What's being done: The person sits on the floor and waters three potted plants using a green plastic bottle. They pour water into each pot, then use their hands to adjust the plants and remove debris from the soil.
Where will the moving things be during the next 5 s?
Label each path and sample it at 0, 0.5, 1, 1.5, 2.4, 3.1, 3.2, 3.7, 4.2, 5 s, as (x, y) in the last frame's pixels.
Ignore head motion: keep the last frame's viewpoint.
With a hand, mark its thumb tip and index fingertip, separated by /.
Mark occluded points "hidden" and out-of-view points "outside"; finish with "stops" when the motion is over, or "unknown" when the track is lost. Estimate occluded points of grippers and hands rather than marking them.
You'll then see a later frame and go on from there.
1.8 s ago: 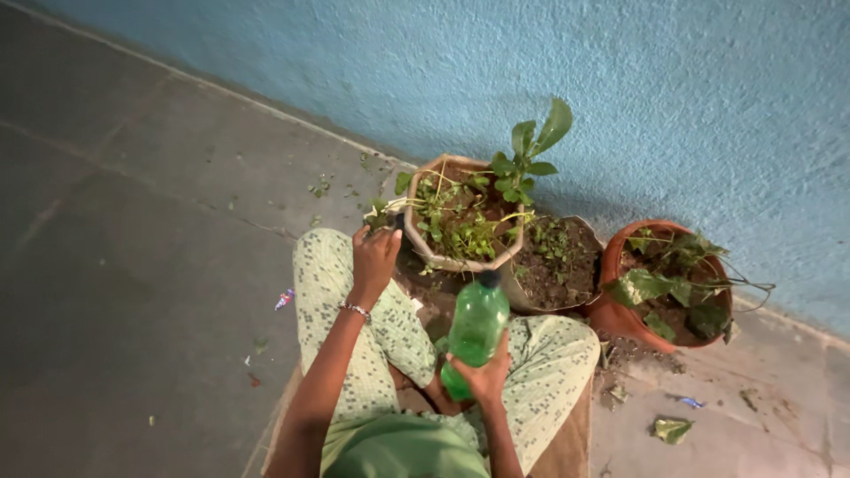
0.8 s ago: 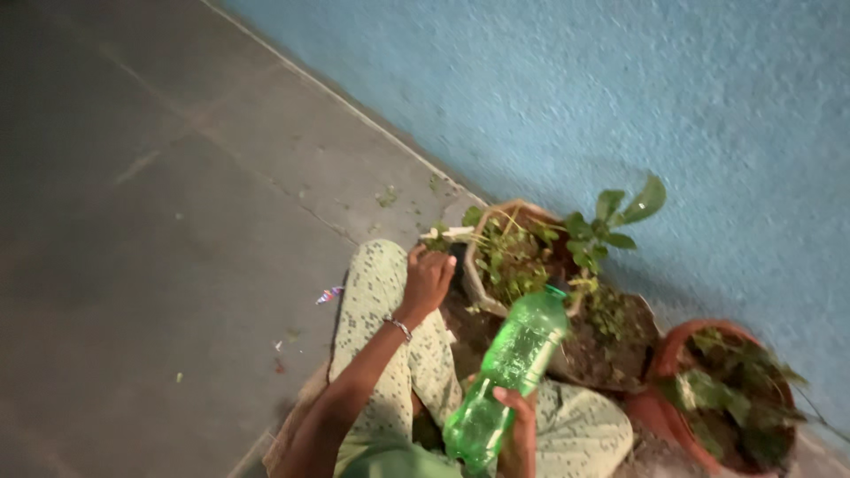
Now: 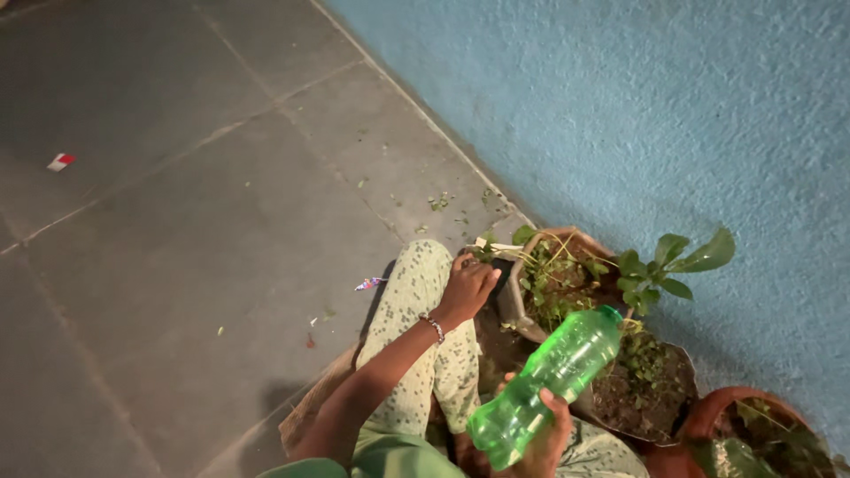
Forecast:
green plastic bottle: (547, 384) (574, 404) (593, 443) (581, 465) (576, 467) outside outside outside outside (772, 475)
right hand: (547, 392)/(527, 370) (556, 418)/(559, 386) (591, 452)/(580, 423) (580, 475)/(568, 450) (592, 475)/(562, 449) outside outside outside outside (784, 465)/(731, 413)

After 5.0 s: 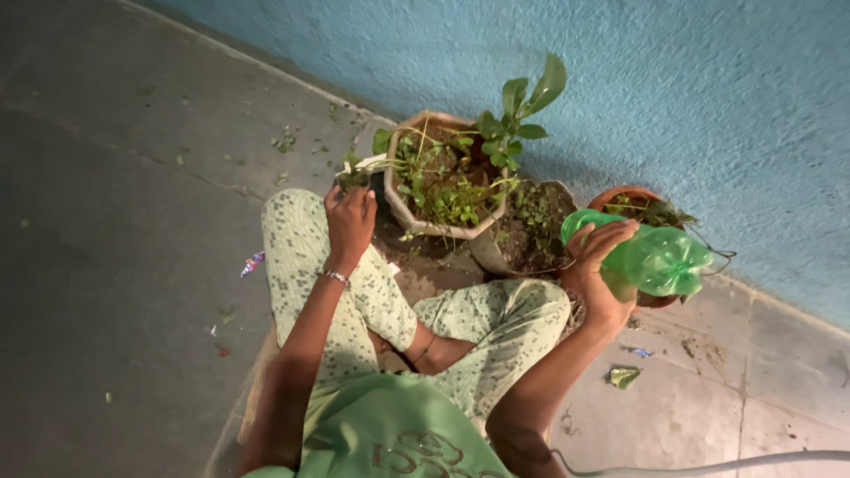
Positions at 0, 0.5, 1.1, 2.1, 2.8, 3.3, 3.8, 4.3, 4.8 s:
green plastic bottle: (635, 254) (653, 246) (649, 204) (539, 111) (645, 207) (739, 268) (669, 288) (628, 279) (606, 260)
left hand: (372, 193)/(368, 201) (380, 194)/(373, 203) (382, 198)/(379, 197) (373, 198)/(369, 178) (376, 200)/(374, 183) (377, 204)/(376, 190) stops
right hand: (641, 242)/(597, 220) (672, 265)/(648, 201) (668, 228)/(653, 167) (566, 137)/(523, 76) (665, 227)/(650, 176) (748, 292)/(751, 241) (675, 283)/(660, 254) (666, 293)/(642, 267) (612, 262)/(599, 251)

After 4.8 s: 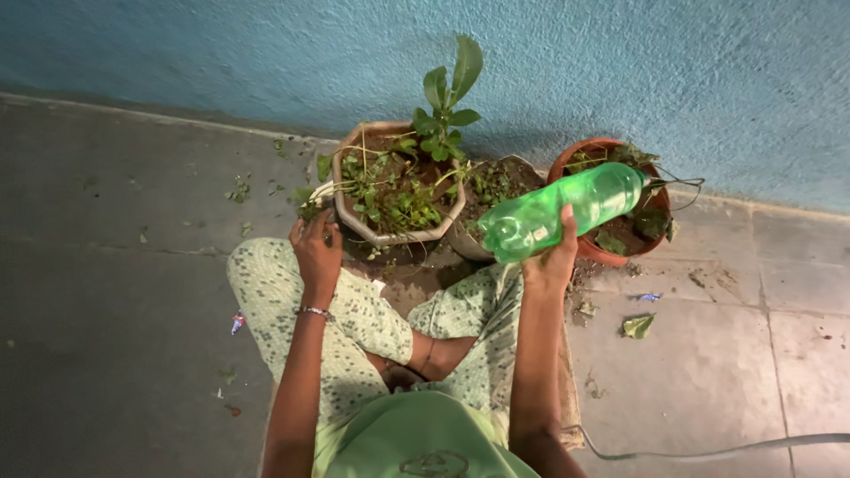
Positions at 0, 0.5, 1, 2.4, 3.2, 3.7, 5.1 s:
green plastic bottle: (564, 210) (558, 198) (500, 223) (435, 275) (424, 283) (424, 272) (424, 272)
left hand: (335, 226)/(330, 212) (334, 226)/(329, 210) (334, 223)/(328, 210) (333, 225)/(329, 218) (332, 225)/(331, 218) (330, 230)/(322, 218) (342, 168)/(336, 153)
right hand: (567, 210)/(558, 203) (512, 216)/(527, 208) (470, 234)/(496, 225) (414, 286)/(435, 276) (398, 296)/(441, 273) (414, 326)/(467, 276) (436, 142)/(424, 109)

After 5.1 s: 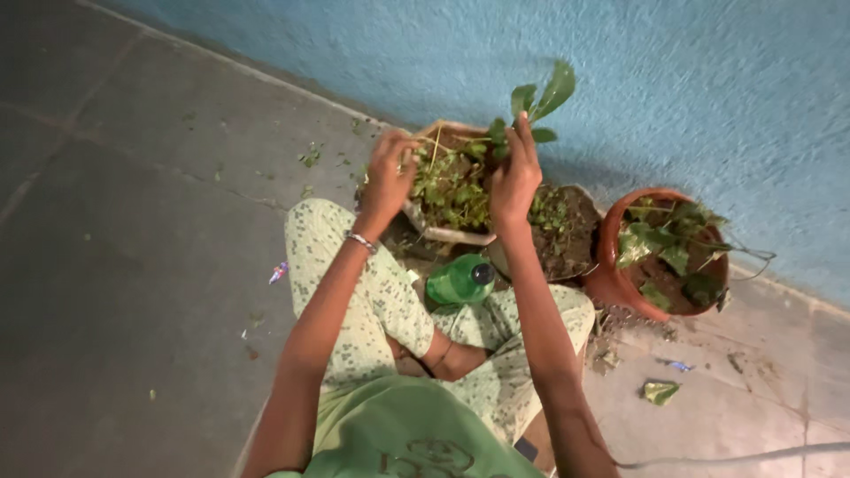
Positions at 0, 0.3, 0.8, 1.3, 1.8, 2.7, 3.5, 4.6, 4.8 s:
left hand: (413, 162)/(413, 147) (410, 160)/(403, 143) (423, 206)/(425, 200) (431, 222)/(429, 211) (357, 242)/(356, 231) (367, 192)/(362, 172) (370, 188)/(367, 173) (402, 191)/(391, 173) (380, 194)/(372, 177)
right hand: (512, 159)/(511, 125) (466, 149)/(463, 139) (454, 138)/(460, 134) (427, 148)/(428, 142) (427, 148)/(427, 143) (441, 134)/(439, 129) (429, 130)/(426, 128) (599, 241)/(605, 240) (546, 265)/(554, 261)

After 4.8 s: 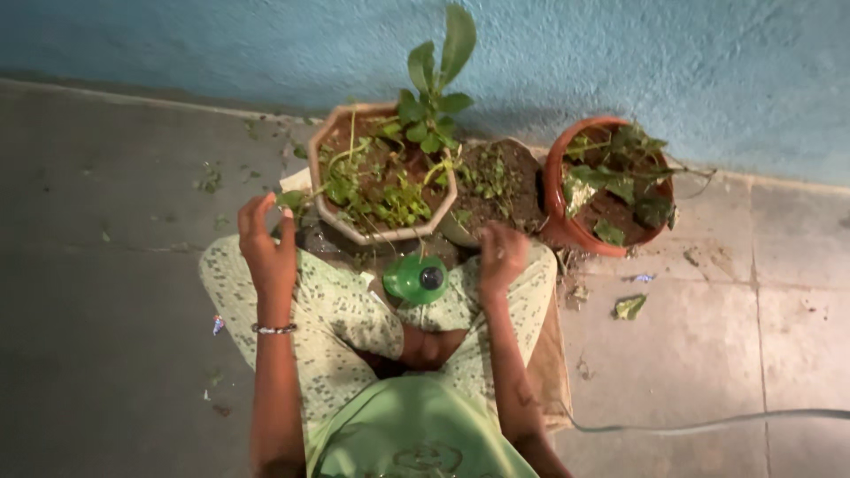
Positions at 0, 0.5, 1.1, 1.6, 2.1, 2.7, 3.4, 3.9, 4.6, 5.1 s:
left hand: (288, 212)/(271, 196) (301, 227)/(291, 214) (303, 224)/(292, 211) (295, 222)/(257, 198) (292, 223)/(261, 201) (288, 229)/(261, 209) (493, 282)/(487, 259) (596, 210)/(590, 145) (584, 220)/(575, 177) (575, 214)/(558, 175)
right hand: (488, 227)/(494, 222) (469, 223)/(467, 210) (503, 159)/(509, 147) (516, 102)/(519, 91) (489, 223)/(510, 204) (504, 180)/(532, 145) (529, 266)/(549, 245) (632, 222)/(657, 216) (638, 227)/(644, 222) (673, 265)/(675, 267)

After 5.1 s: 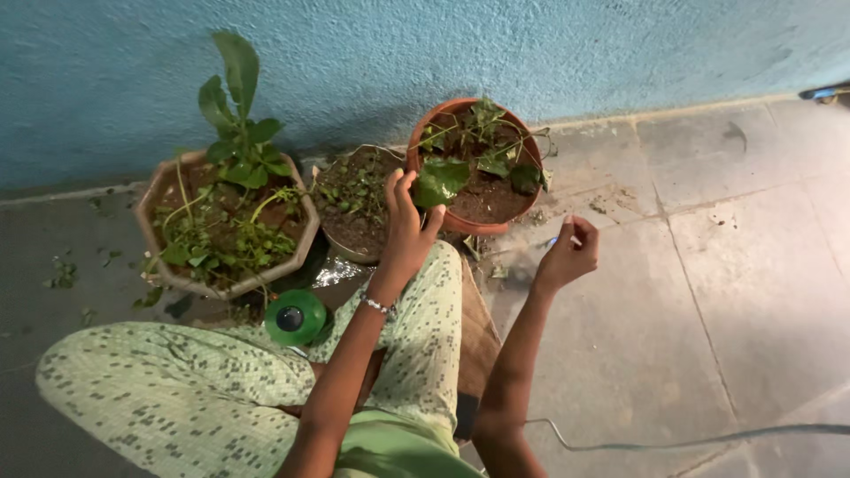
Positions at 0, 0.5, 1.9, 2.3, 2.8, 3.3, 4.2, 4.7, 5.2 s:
left hand: (441, 205)/(413, 171) (444, 205)/(418, 170) (485, 204)/(465, 168) (473, 186)/(443, 155) (447, 160)/(435, 123) (438, 159)/(417, 139) (440, 200)/(405, 167) (414, 308)/(401, 278) (425, 293)/(415, 262)
right hand: (569, 221)/(571, 222) (542, 203)/(547, 197) (511, 185)/(515, 174) (522, 217)/(530, 205) (466, 183)/(462, 165) (564, 225)/(568, 219) (501, 195)/(502, 182) (479, 185)/(474, 176) (499, 170)/(503, 161)

